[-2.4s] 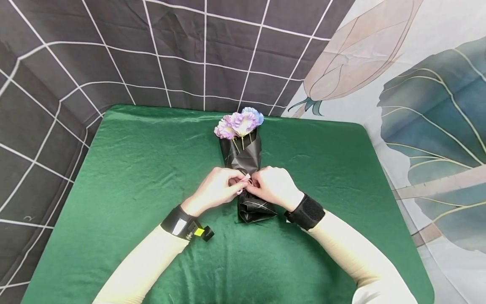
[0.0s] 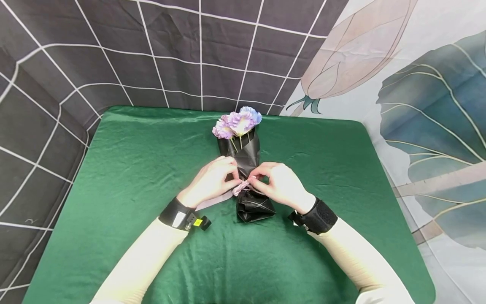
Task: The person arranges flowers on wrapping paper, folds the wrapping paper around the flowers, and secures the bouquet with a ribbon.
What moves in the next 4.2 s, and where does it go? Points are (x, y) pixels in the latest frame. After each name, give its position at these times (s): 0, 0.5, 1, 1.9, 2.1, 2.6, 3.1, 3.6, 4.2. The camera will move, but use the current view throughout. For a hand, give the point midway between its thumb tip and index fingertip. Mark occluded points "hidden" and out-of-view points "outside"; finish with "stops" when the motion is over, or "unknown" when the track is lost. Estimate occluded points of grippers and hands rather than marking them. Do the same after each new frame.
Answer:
left hand: (241, 182) (238, 175) (233, 178) (218, 186) (213, 187) (210, 184) (206, 187) (202, 188) unknown
right hand: (253, 180) (260, 174) (260, 175) (267, 176) (272, 177) (276, 181) (278, 183) (280, 186) unknown

